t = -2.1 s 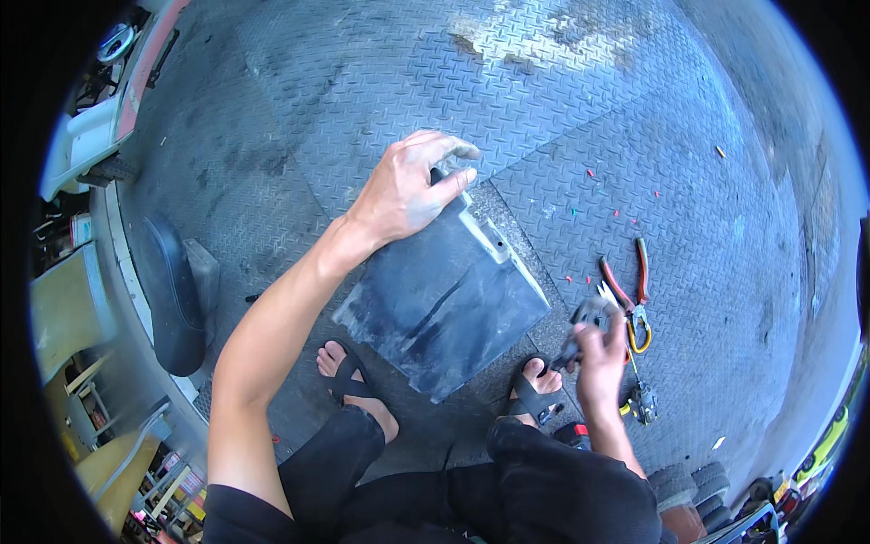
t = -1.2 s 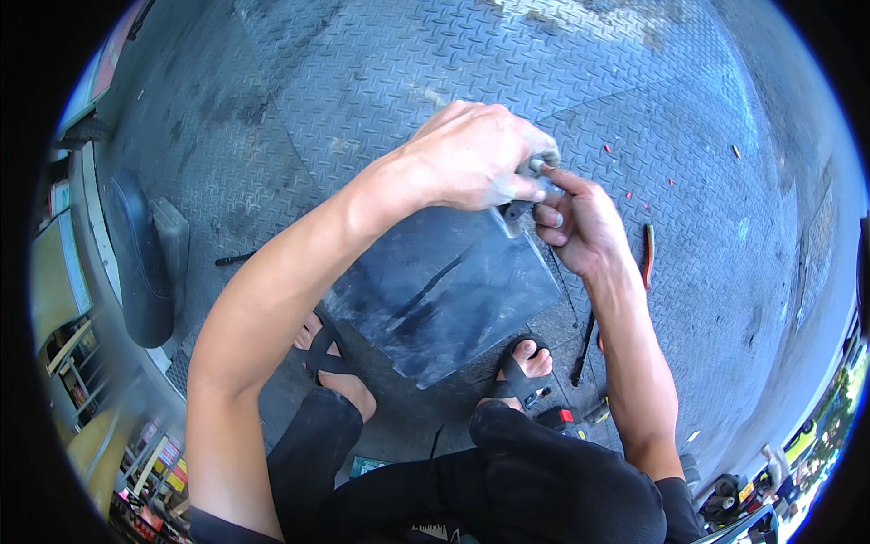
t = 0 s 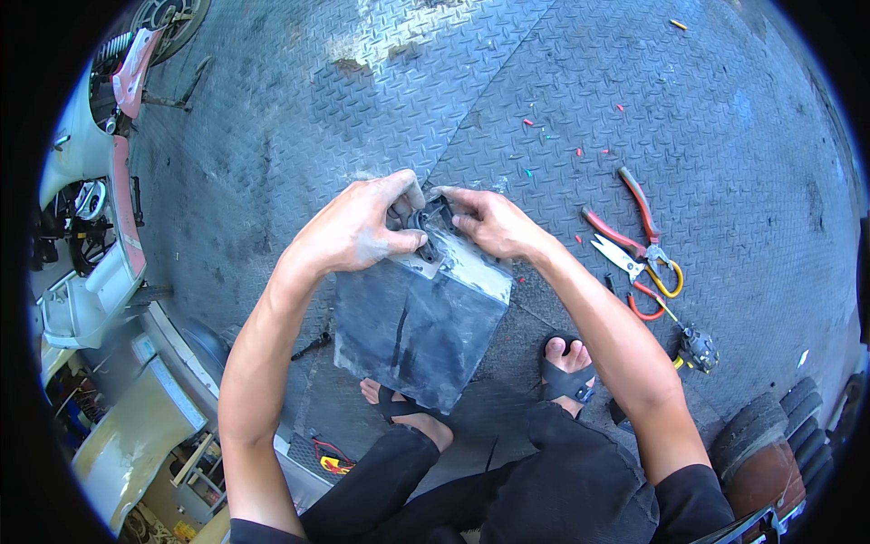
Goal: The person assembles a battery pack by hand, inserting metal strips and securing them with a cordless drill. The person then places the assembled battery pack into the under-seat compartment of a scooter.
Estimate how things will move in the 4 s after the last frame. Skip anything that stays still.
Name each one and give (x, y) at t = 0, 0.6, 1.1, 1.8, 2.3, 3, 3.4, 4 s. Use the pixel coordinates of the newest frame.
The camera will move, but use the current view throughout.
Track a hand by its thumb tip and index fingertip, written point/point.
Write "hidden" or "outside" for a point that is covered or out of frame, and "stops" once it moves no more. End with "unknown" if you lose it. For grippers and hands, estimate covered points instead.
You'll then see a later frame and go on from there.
dusty dark grey battery case: (419, 313) (414, 320) (419, 314) (416, 315) (412, 315) (401, 320) (406, 357) (391, 416)
black plastic carry handle: (427, 222) (420, 234) (430, 237) (429, 238) (424, 235) (388, 252) (347, 342) (363, 436)
left hand: (421, 239)/(418, 201) (408, 210)/(430, 202) (418, 248)/(445, 217) (414, 272)/(434, 222) (416, 270)/(441, 217) (393, 285)/(419, 218) (358, 376)/(376, 286) (376, 470)/(374, 432)
right hand: (453, 224)/(440, 192) (436, 260)/(428, 228) (472, 236)/(460, 221) (466, 235)/(459, 223) (455, 227)/(460, 226) (473, 275)/(484, 267) (439, 329)/(469, 283) (395, 432)/(397, 404)

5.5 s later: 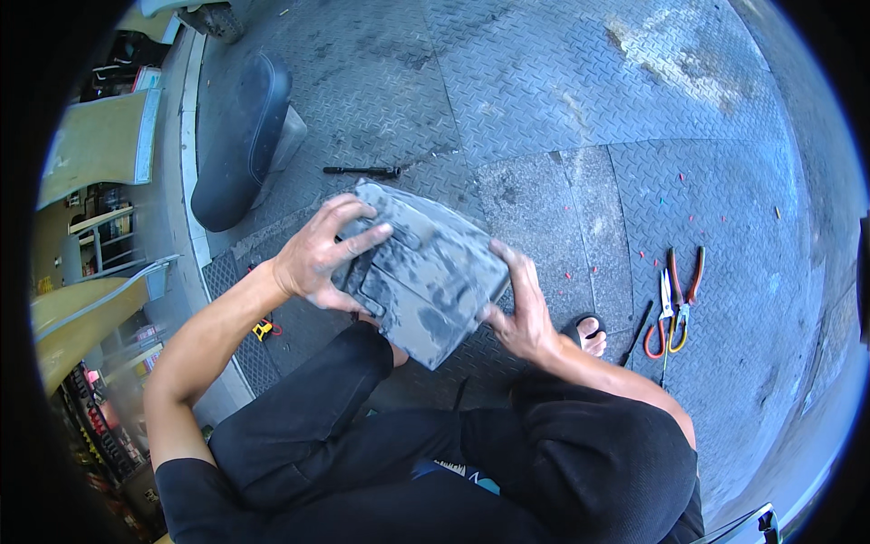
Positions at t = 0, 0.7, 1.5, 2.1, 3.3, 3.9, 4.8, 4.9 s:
dusty dark grey battery case: (421, 272) (487, 198) (501, 201) stops
black plastic carry handle: (362, 267) (437, 216) (444, 226) (446, 229) (451, 227) (446, 211) (451, 223) (451, 227)
long metal pin: hidden (501, 288) (511, 281) (553, 279) (512, 245) (514, 254) stops
left hand: (361, 310)/(385, 230) (461, 264)/(430, 152) (458, 267)/(457, 149) (461, 261)/(464, 147) (466, 264)/(466, 144) (469, 241)/(459, 153) (468, 221)/(465, 154) (460, 211)/(464, 154)
right hand: (468, 317)/(495, 242) (579, 137)/(564, 130) (498, 305)/(498, 291) (550, 299)/(561, 294) (506, 268)/(495, 284) (512, 275)/(520, 286) stops

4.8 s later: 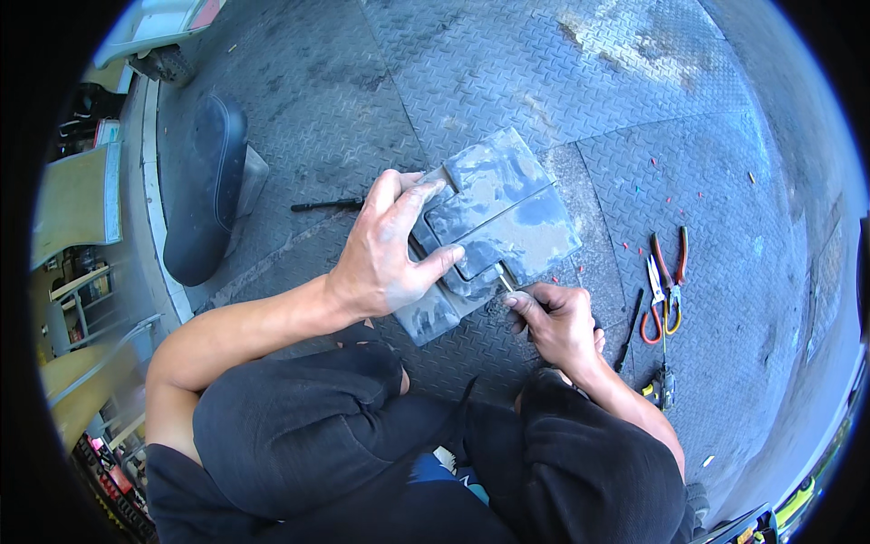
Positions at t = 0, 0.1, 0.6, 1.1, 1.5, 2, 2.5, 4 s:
dusty dark grey battery case: (487, 228) (486, 226) (479, 229) (482, 223) (481, 209) (474, 218) (469, 236) (480, 224)
black plastic carry handle: (438, 258) (438, 262) (442, 257) (443, 264) (438, 260) (437, 253) (447, 260) (495, 212)
long metal pin: (507, 282) (506, 279) (511, 276) (522, 301) (528, 315) (528, 306) (529, 304) (525, 290)
left hand: (454, 253)/(441, 183) (444, 244)/(439, 183) (436, 202)/(438, 179) (436, 223)/(422, 204) (429, 289)/(445, 189) (417, 256)/(460, 194) (405, 251)/(488, 196) (473, 224)/(506, 187)
right hand: (504, 297)/(513, 312) (508, 294)/(513, 307) (511, 288)/(506, 311) (521, 315)/(539, 308) (524, 330)/(542, 309) (517, 325)/(534, 287) (520, 319)/(535, 284) (509, 300)/(546, 243)

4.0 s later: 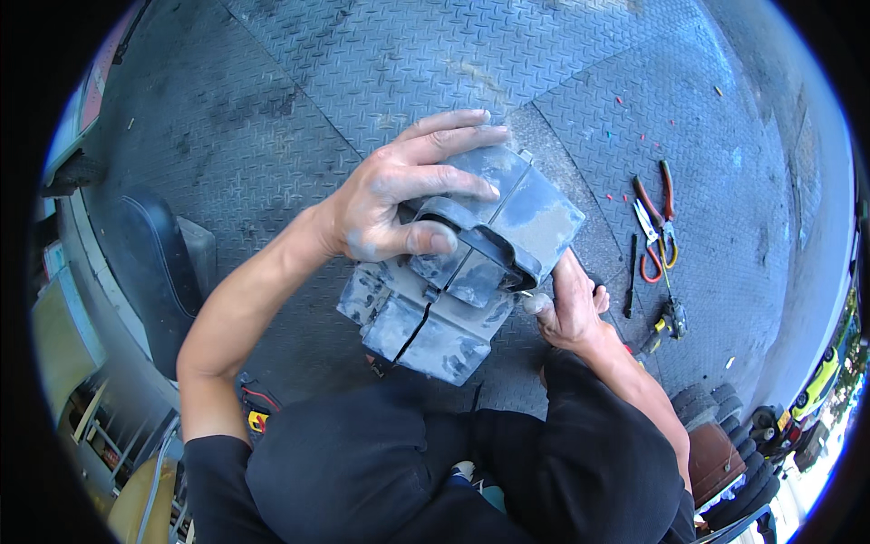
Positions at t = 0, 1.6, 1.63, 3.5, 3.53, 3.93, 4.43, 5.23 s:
dusty dark grey battery case: (465, 258) (451, 238) (452, 240) (427, 212) (426, 212) (418, 207) (428, 210) (431, 227)
black plastic carry handle: (478, 239) (464, 245) (467, 244) (428, 239) (425, 239) (422, 240) (515, 301) (500, 241)
long metal pin: (526, 292) (566, 293) (563, 291) hidden hidden hidden hidden hidden
left hand: (460, 267)/(479, 200) (434, 258)/(433, 221) (434, 256)/(432, 220) (371, 316)/(404, 259) (370, 316)/(405, 258) (357, 310)/(401, 254) (361, 312)/(403, 258) (374, 312)/(401, 243)
right hand: (514, 312)/(533, 233) (543, 307)/(557, 300) (543, 305)/(554, 299) (518, 310)/(540, 294) (514, 310)/(538, 293) (513, 332)/(536, 284) (569, 333)/(584, 324) (560, 307)/(554, 321)

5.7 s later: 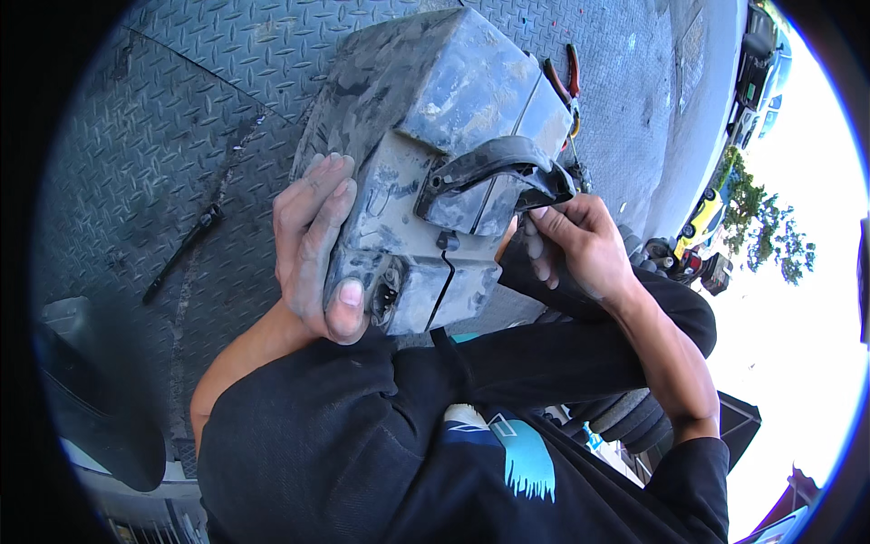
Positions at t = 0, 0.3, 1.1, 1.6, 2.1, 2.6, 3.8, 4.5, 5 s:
dusty dark grey battery case: (435, 170) (446, 167) (464, 177) (438, 176) (433, 175) (418, 173) (448, 171) (449, 173) (461, 165)
black plastic carry handle: (503, 156) (503, 156) (474, 182) (474, 152) (471, 167) (467, 168) (471, 169) (466, 263) (470, 257)
left hand: (350, 286)/(343, 180) (343, 281)/(328, 186) (421, 187)/(419, 140) (412, 177)/(391, 113) (406, 189)/(379, 134) (405, 220)/(369, 147) (408, 184)/(376, 148) (385, 233)/(415, 237) (373, 236)/(430, 211)
right hand: (531, 206)/(528, 240) (520, 202)/(525, 237) (504, 205)/(505, 207) (506, 220)/(507, 208) (508, 217)/(506, 211) (511, 219)/(499, 222) (504, 204)/(494, 227) (502, 204)/(508, 219) (508, 216)/(512, 223)

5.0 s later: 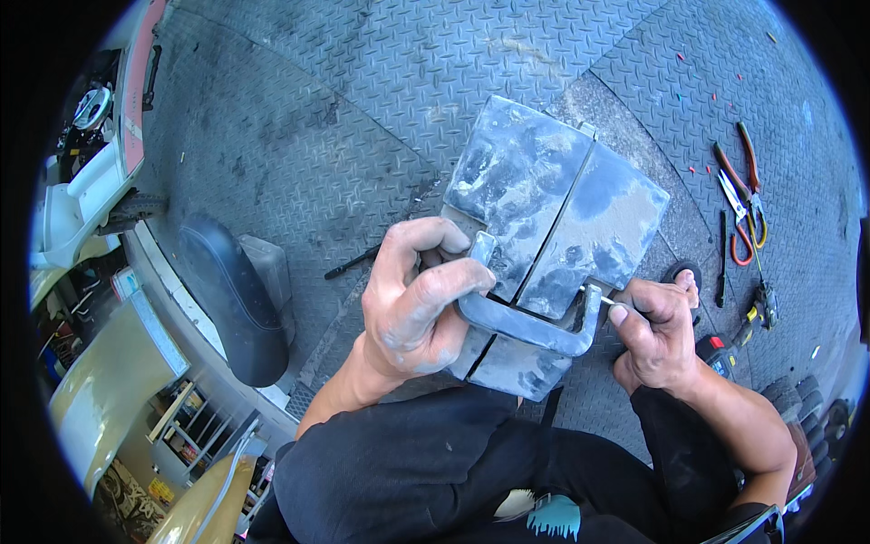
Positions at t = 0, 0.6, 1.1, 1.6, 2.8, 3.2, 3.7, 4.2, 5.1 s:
black plastic carry handle: (526, 329) (527, 334) (526, 331) (524, 329) (501, 321) (506, 317) (510, 319) (509, 320) (515, 309)
long metal pin: (606, 301) (605, 308) (599, 307) (593, 306) (580, 298) (586, 295) (592, 296) (589, 295) (588, 282)
left hand: (460, 285)/(485, 271) (475, 298)/(501, 271) (471, 309)/(494, 266) (468, 280)/(441, 232) (463, 254)/(430, 248) (473, 248)/(431, 240) (473, 253)/(434, 245) (472, 244)/(430, 249) (493, 244)/(427, 169)
right hand: (611, 311)/(622, 323) (603, 316)/(603, 328) (600, 312)/(612, 331) (594, 317)/(601, 328) (584, 306)/(595, 342) (589, 299)/(592, 345) (591, 306)/(589, 328) (608, 286)/(589, 340) (598, 284)/(591, 325)

